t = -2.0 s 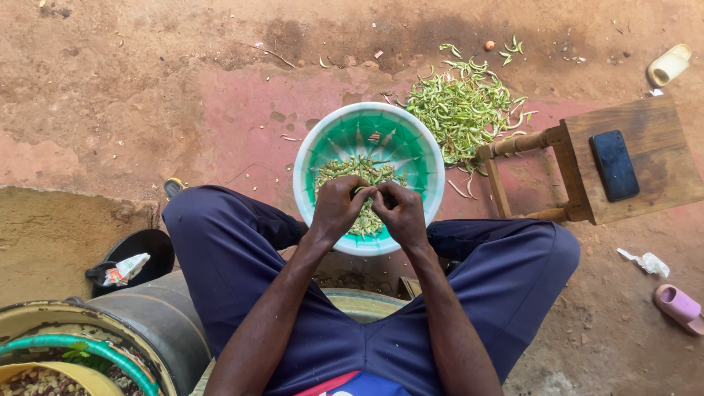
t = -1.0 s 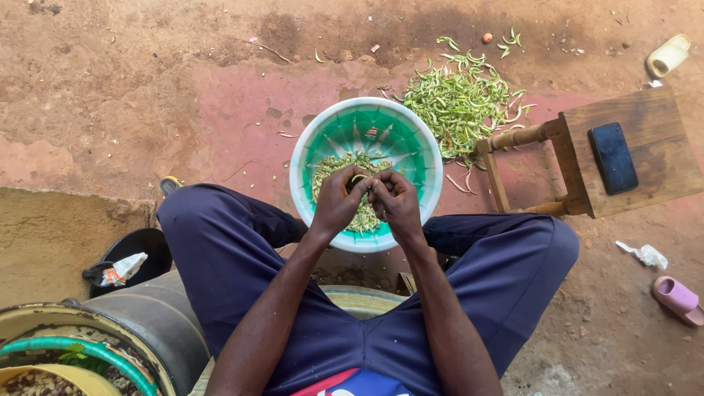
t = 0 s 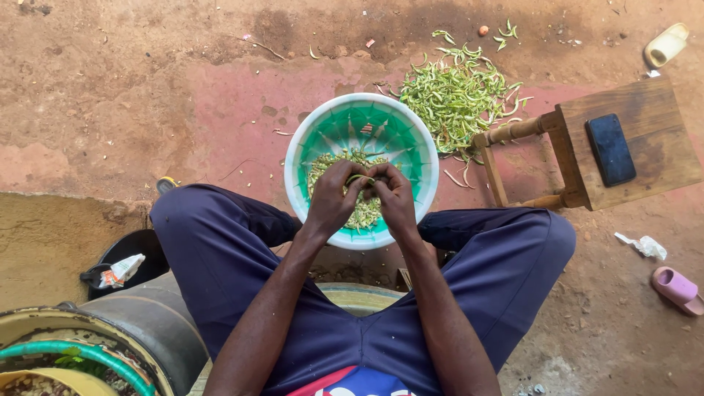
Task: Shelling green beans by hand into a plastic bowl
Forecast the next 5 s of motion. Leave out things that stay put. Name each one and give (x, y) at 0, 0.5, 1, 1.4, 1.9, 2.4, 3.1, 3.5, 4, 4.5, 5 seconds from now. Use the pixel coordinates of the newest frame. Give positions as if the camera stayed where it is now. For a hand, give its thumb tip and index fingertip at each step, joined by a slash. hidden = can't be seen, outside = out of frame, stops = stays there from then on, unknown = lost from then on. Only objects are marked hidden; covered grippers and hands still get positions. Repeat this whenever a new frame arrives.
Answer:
green bean pod: hidden hidden hidden hidden hidden (340, 170) (351, 172) (357, 175) (360, 176) stops
left hand: (368, 176)/(366, 175) (355, 175)/(344, 164) (342, 211)/(335, 195) (346, 193)/(343, 189) (342, 185)/(346, 181) (346, 172)/(346, 169) (353, 161)/(352, 165) (361, 165)/(358, 170) (362, 166)/(359, 171) (366, 170)/(362, 173) (364, 178)/(361, 175)
right hand: (374, 182)/(368, 174) (370, 208)/(366, 203) (394, 181)/(398, 171) (349, 199)/(353, 182) (372, 189)/(374, 171) (368, 183)/(375, 171) (356, 178)/(350, 175) (362, 176)/(354, 182) (362, 176)/(355, 185) (367, 178)/(359, 187) (368, 177)/(360, 185)

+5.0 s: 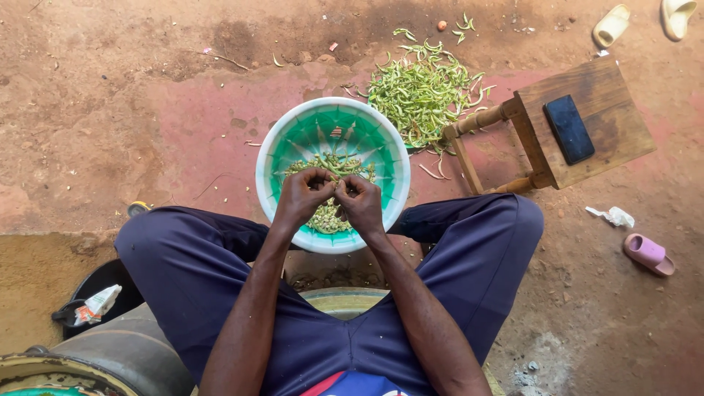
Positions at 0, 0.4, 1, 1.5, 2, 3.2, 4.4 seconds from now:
left hand: (335, 184)/(332, 181) (332, 179)/(335, 181) (329, 176)/(332, 172) (323, 174)/(332, 169) (330, 176)/(335, 172) (326, 170)/(328, 167) (320, 193)/(314, 193)
right hand: (339, 182)/(332, 191) (339, 180)/(334, 191) (336, 178)/(331, 177) (336, 179)/(333, 179) (344, 175)/(336, 175) (337, 178)/(334, 171) (331, 205)/(329, 187)

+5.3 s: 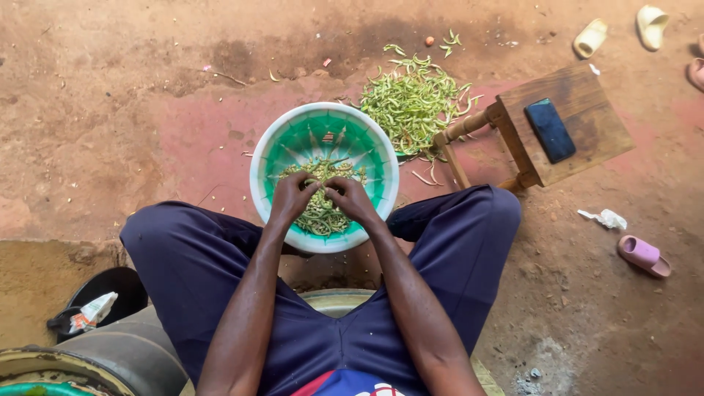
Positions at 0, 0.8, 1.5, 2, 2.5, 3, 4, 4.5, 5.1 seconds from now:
thick green bean pod: (319, 184) (320, 154) (320, 152) (321, 158) (314, 157) (315, 162) (309, 152) stops
left hand: (320, 184)/(321, 180) (319, 153)/(318, 151) (323, 152)/(322, 150) (320, 152)/(322, 150) (322, 158)/(321, 155) (320, 164)/(319, 160) (319, 150)/(318, 153) stops
right hand: (324, 189)/(320, 186) (320, 163)/(316, 169) (325, 158)/(321, 163) (327, 162)/(323, 170) (328, 157)/(323, 162) (326, 161)/(321, 168) (334, 156)/(324, 155) (333, 154)/(327, 152) (329, 150)/(320, 147)

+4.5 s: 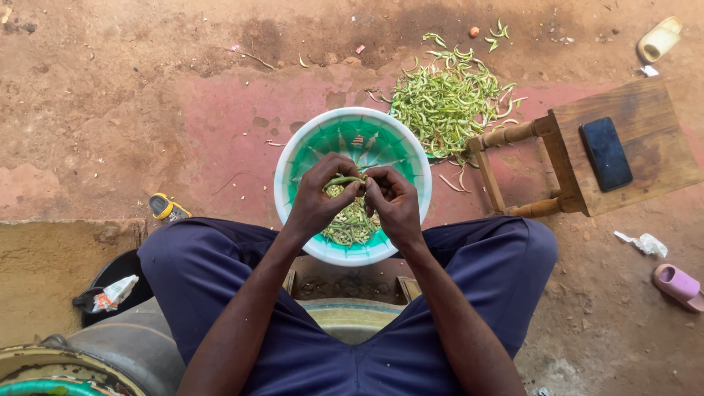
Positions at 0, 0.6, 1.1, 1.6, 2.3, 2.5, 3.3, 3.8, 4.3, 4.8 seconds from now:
thick green bean pod: (347, 180) (341, 180) (340, 179) (349, 170) (364, 173) (366, 175) (361, 182) (362, 183) (363, 180) hidden
left hand: (358, 179)/(357, 177) (357, 181)/(354, 177) (354, 178)/(351, 172) (356, 175)/(355, 166) (360, 175)/(361, 172) (364, 179)/(368, 173) (358, 178)/(362, 180) (361, 185)/(362, 186) (359, 184)/(359, 184) (326, 182)/(325, 164)
right hand: (368, 180)/(363, 177) (366, 180)/(356, 176) (369, 175)/(361, 175) (371, 178)/(370, 176) (375, 176)/(369, 178) (376, 177)/(373, 177) (371, 180)/(366, 176) (372, 181)/(366, 182) (371, 178)/(366, 177) (442, 137)/(468, 119)

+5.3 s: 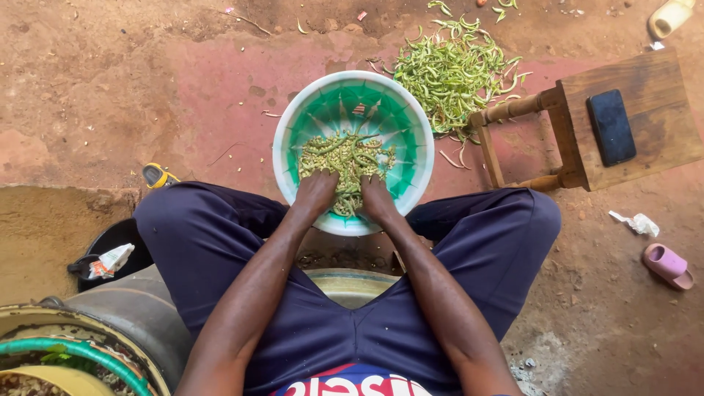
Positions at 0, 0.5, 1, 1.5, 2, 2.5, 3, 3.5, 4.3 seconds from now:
thin green bean pod: hidden hidden (351, 172) (351, 163) (355, 178) (351, 176) (359, 168) (346, 151) (344, 160)
left hand: (332, 191)/(335, 181) (326, 166)/(328, 157) (352, 180)/(356, 173) (357, 168)/(359, 161) (358, 168)/(359, 165) (358, 169)/(360, 167) (362, 175)/(360, 166) (351, 159)/(349, 155) (354, 165)/(353, 160)
right hand: (358, 213)/(363, 180) (363, 172)/(367, 167) (353, 169)/(352, 162) (363, 178)/(357, 181) (358, 179)/(351, 185) (358, 178)/(353, 184) (365, 174)/(360, 182) (357, 163)/(351, 164) (361, 160)/(362, 155)

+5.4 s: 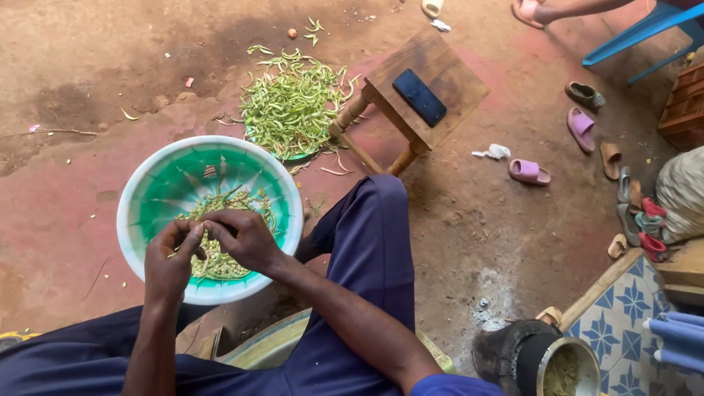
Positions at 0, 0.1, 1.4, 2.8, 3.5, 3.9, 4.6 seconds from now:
thin green bean pod: (200, 224) (200, 229) (187, 225) (188, 228) (191, 235) (193, 231) (209, 219)
left hand: (199, 227)/(201, 230) (200, 229)/(203, 228) (185, 225)/(189, 222) (192, 225)/(186, 228) (205, 230)/(203, 229) (194, 227)/(199, 229) (194, 228)/(204, 239)
right hand: (205, 220)/(198, 217) (198, 228)/(196, 217) (190, 228)/(186, 219) (198, 232)/(198, 231) (207, 220)/(205, 227) (201, 227)/(201, 221) (210, 217)/(208, 216)

